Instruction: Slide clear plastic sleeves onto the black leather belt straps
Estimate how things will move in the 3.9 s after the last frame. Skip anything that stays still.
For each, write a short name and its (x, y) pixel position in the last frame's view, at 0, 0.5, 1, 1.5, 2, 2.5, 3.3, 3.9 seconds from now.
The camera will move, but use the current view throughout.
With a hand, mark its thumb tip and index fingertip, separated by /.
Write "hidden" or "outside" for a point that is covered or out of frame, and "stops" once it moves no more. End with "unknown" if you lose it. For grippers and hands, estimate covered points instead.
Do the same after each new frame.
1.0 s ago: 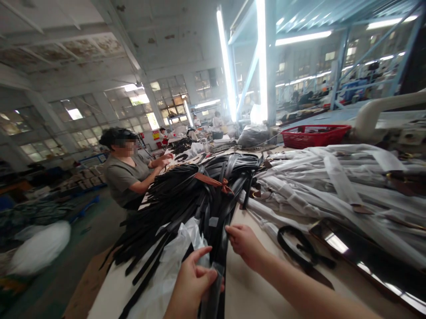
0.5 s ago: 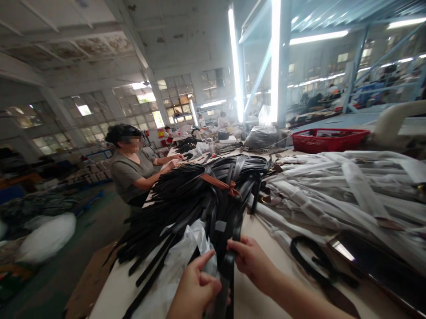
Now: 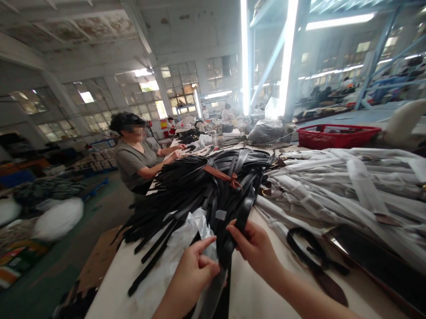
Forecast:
black leather belt strap: (228, 244) (220, 274) (223, 293) (200, 307) outside outside outside outside
clear plastic sleeve: (212, 292) (188, 293) outside outside hidden hidden hidden hidden
left hand: (220, 266)/(213, 239) (200, 296)/(194, 279) (200, 293)/(204, 285) (186, 308)/(191, 296) outside/(176, 309) outside/(168, 300) outside outside
right hand: (230, 225)/(230, 231) (223, 258)/(225, 262) (219, 284)/(223, 293) (224, 261)/(228, 276) (230, 251)/(237, 263) (219, 264)/(227, 276) (209, 311)/(214, 306) (220, 281)/(220, 281)

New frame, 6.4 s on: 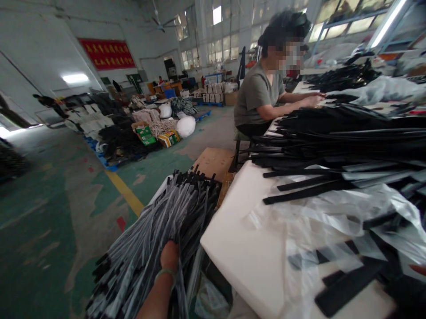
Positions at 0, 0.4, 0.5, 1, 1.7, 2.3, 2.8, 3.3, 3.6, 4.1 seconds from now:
clear plastic sleeve: hidden hidden hidden (402, 235) outside hidden hidden hidden hidden outside

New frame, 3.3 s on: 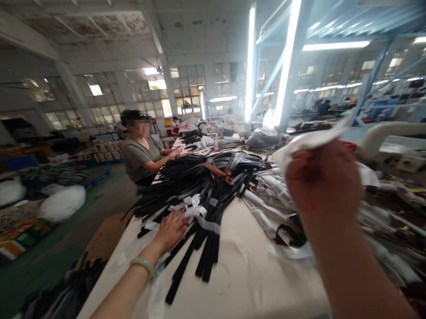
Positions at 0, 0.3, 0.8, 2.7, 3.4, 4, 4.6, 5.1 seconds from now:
black leather belt strap: (184, 263) (184, 263) (184, 263) (189, 259) (198, 228) stops
clear plastic sleeve: (218, 219) (199, 223) (187, 242) (133, 273) (186, 244) (180, 249) (182, 252) (181, 253)
clear plastic sleeve: (269, 225) (284, 234) (269, 244) (267, 223) stops
left hand: (186, 227)/(190, 218) (176, 221)/(182, 210) (187, 227)/(185, 234) (156, 250)/(152, 252) (193, 226)/(193, 233) (193, 229)/(191, 216) (195, 234)/(191, 225) (194, 233)/(190, 237)

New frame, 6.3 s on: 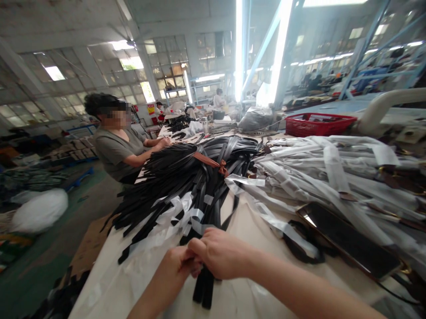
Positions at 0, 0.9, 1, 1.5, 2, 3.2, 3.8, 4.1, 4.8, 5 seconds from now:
black leather belt strap: (197, 253) (195, 256) (196, 255) (203, 245) (204, 251) (202, 234) (203, 219) (203, 219) (196, 232) (198, 240)
clear plastic sleeve: (185, 288) outside outside (171, 311) (177, 307) (181, 279) (175, 272) (180, 266) (194, 262) (195, 271)
left hand: (197, 259)/(199, 271) (187, 280)/(187, 278) (190, 276)/(186, 285) (203, 260)/(202, 266) (215, 248)/(208, 261) (211, 231)/(207, 244) (208, 226)/(201, 239) (212, 224)/(207, 237) (206, 202)/(206, 206) (213, 217)/(213, 223)
right hand: (200, 258)/(198, 249) (210, 242)/(212, 247) (210, 241)/(212, 247) (215, 232)/(220, 239) (209, 237)/(215, 244) (214, 223)/(217, 226) (212, 213)/(215, 216) (212, 214)/(215, 218) (201, 231)/(200, 238) (221, 201)/(210, 196)

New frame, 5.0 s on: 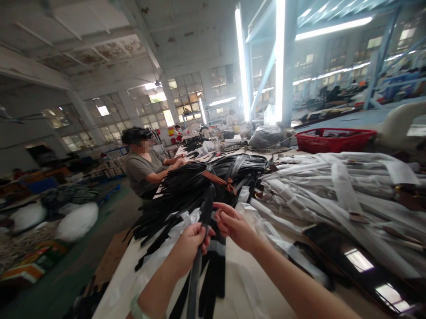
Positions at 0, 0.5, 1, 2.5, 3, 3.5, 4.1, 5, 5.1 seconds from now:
black leather belt strap: (200, 248) (210, 255) (212, 267) hidden hidden hidden hidden hidden hidden
clear plastic sleeve: (195, 275) (208, 275) (209, 281) hidden hidden hidden hidden hidden hidden
clear plastic sleeve: hidden hidden hidden (189, 271) (208, 232) (187, 251) (206, 241) (201, 245) (199, 247)
left hand: (213, 228)/(214, 235) (220, 227)/(219, 236) (221, 255)/(222, 264) unknown
right hand: (220, 214)/(213, 210) (211, 222)/(211, 231) (230, 202)/(232, 215) (196, 278)/(182, 272) (217, 211)/(211, 220) unknown

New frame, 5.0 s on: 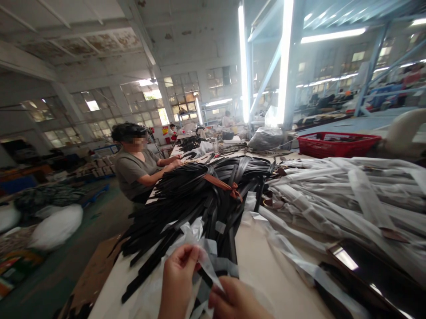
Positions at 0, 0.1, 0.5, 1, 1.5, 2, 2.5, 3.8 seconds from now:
clear plastic sleeve: (208, 269) (207, 274) (199, 274) (192, 293) (191, 286) (212, 272) (224, 287) (223, 288)
black leather belt strap: hidden hidden hidden (210, 214) (206, 228) (230, 250) (240, 236) (230, 246)
left hand: (200, 247)/(199, 252) (192, 244)/(190, 245) (184, 242)/(181, 239) (183, 241)/(184, 241) (175, 240)/(178, 249) (214, 262)/(208, 247) (222, 277)/(216, 255) (237, 280)/(220, 252)
right hand: (212, 302)/(211, 311) (206, 310)/outside outside (205, 202)/(206, 204) (203, 216)/(205, 221) (227, 269)/(222, 267) (234, 248)/(237, 249) (227, 247)/(232, 268)

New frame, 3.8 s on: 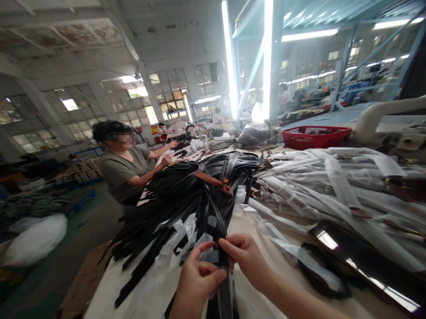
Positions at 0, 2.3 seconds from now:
black leather belt strap: (222, 239) (236, 228)
right hand: (219, 240)/(225, 259) (233, 227)/(239, 236)

